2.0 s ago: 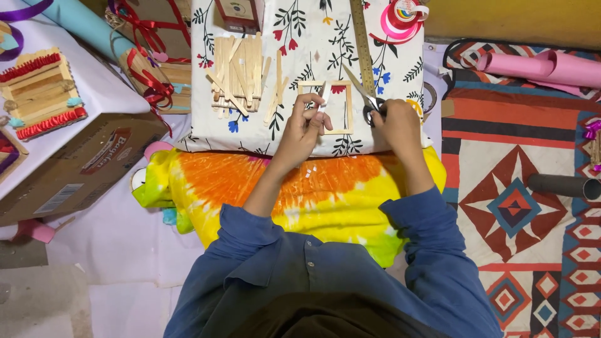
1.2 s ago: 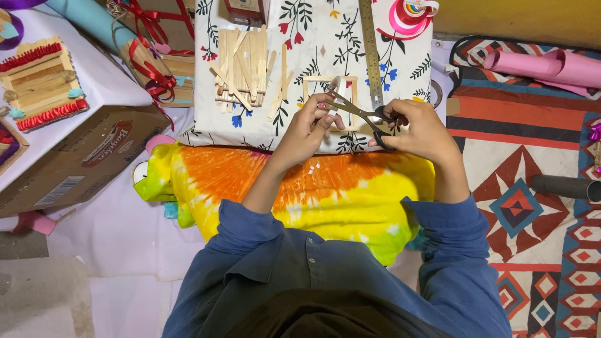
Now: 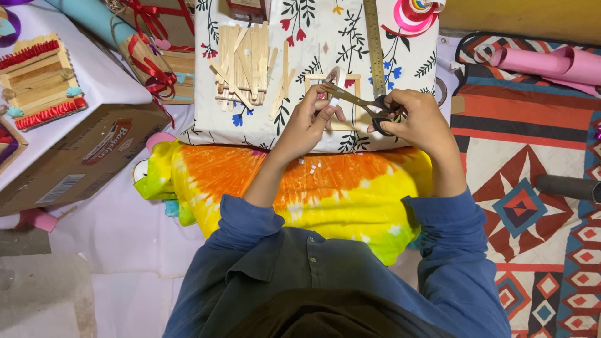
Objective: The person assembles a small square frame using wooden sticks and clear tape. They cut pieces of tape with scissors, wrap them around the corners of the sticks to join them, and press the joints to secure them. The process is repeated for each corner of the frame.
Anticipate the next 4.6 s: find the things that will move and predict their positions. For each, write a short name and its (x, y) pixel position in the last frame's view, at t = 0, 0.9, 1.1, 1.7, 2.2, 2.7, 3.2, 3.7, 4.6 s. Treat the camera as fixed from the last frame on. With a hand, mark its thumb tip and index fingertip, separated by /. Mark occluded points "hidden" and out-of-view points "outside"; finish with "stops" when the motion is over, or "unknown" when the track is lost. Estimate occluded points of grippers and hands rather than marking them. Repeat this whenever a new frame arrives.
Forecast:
black-handled scissors: (366, 105) (372, 84) (370, 88) (376, 92) (380, 100) (378, 104) (379, 103) (392, 102) (392, 102)
roll of tape: (330, 84) (312, 52) stops
left hand: (332, 105)/(335, 93) (328, 77)/(327, 68) (302, 52)/(322, 55) (345, 82)/(346, 78) (351, 76)/(357, 65) (363, 76)/(359, 80) (341, 87)/(354, 94) (320, 116)/(338, 119) (255, 106)/(254, 96)
right hand: (381, 123)/(387, 109) (385, 103)/(395, 91) (383, 105)/(393, 91) (385, 115)/(393, 102) (383, 117)/(395, 113) (381, 122)/(392, 118) (383, 122)/(390, 123) (349, 123)/(347, 117) (309, 105)/(305, 79)

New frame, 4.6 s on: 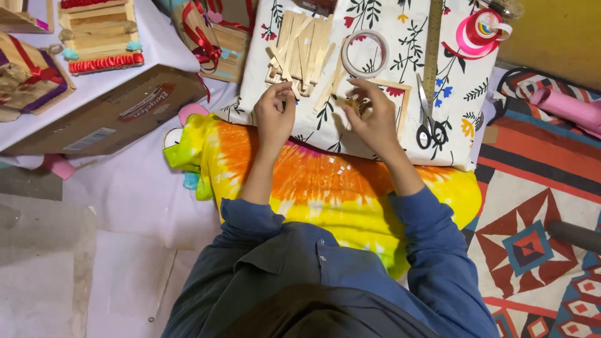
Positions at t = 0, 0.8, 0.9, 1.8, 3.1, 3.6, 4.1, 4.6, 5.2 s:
wooden craft stick: hidden hidden (313, 62) (324, 90) (407, 105) (411, 95) (408, 90) (405, 92) (372, 78)
left hand: (290, 96)/(291, 86) (290, 93)/(295, 84) (293, 91)/(296, 84) (296, 86)/(292, 72) (367, 118)/(372, 110) (371, 116)/(376, 107) (371, 111)/(376, 103) (367, 102)/(372, 98) (362, 71)/(361, 66)
right hand: (345, 105)/(350, 78) (299, 84)/(293, 80) (323, 71)/(314, 69) (340, 64)/(361, 39) (380, 111)/(381, 112) (381, 111)/(381, 113) (380, 104)/(382, 108) (373, 98)/(377, 102) (375, 81)/(372, 83)

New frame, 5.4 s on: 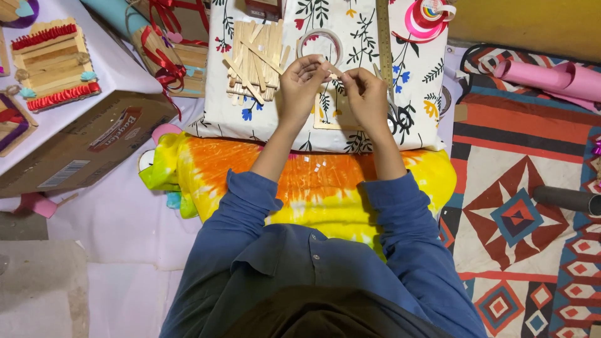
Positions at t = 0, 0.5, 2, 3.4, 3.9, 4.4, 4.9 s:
black-handled scissors: (392, 102) (392, 102) (392, 102) hidden (391, 113) (386, 118) (379, 115)
roll of tape: (320, 51) (320, 51) (320, 51) (341, 66) (341, 80) (344, 78) (346, 82)
wooden craft stick: (336, 72) (323, 74) (313, 60) (327, 74) (325, 85) (328, 87) (329, 91)
left hand: (326, 68)/(321, 57) (310, 58)/(315, 62) (321, 76)/(321, 70) (342, 83)/(341, 62) (343, 87)/(342, 75) (348, 94)/(344, 71) (351, 98)/(348, 79)
right hand: (345, 77)/(341, 80) (338, 86)/(333, 88) (368, 83)/(366, 79) (363, 79)/(368, 75) (399, 135)/(408, 132) (391, 145)/(404, 133) (387, 140)/(398, 129)

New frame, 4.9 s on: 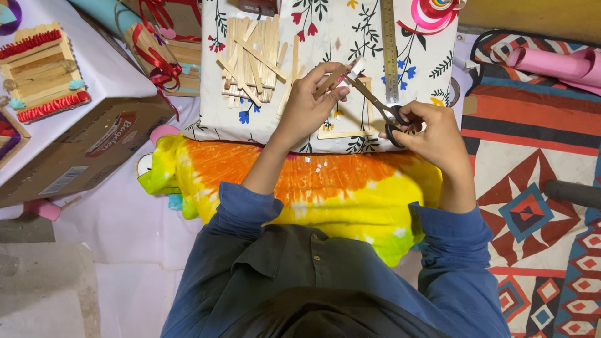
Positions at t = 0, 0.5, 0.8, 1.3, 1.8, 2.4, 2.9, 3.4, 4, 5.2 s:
black-handled scissors: (381, 108) (382, 107) (381, 106) (393, 94) (389, 98) (398, 90) (393, 79) stops
roll of tape: (344, 74) (345, 75) (344, 75) (308, 56) stops
wooden craft stick: (327, 84) (326, 87) (326, 86) (324, 71) (321, 65) (315, 69) (324, 78) (329, 84) (321, 87) (374, 86)
left hand: (350, 91)/(347, 70) (350, 94)/(346, 69) (348, 92)/(347, 71) (327, 78)/(324, 56) (346, 70)/(344, 66) (332, 75)/(343, 79) (327, 73)/(353, 84) (331, 75)/(357, 85) (318, 81)/(335, 64) (332, 97)/(340, 89)
right hand: (389, 133)/(401, 121) (391, 131)/(399, 121) (393, 131)/(399, 122) (406, 118)/(414, 102) (401, 119)/(410, 102) (405, 110)/(417, 106) (389, 93)/(396, 82) (362, 91)/(366, 88) (336, 102)/(371, 69) (349, 99)/(348, 98)

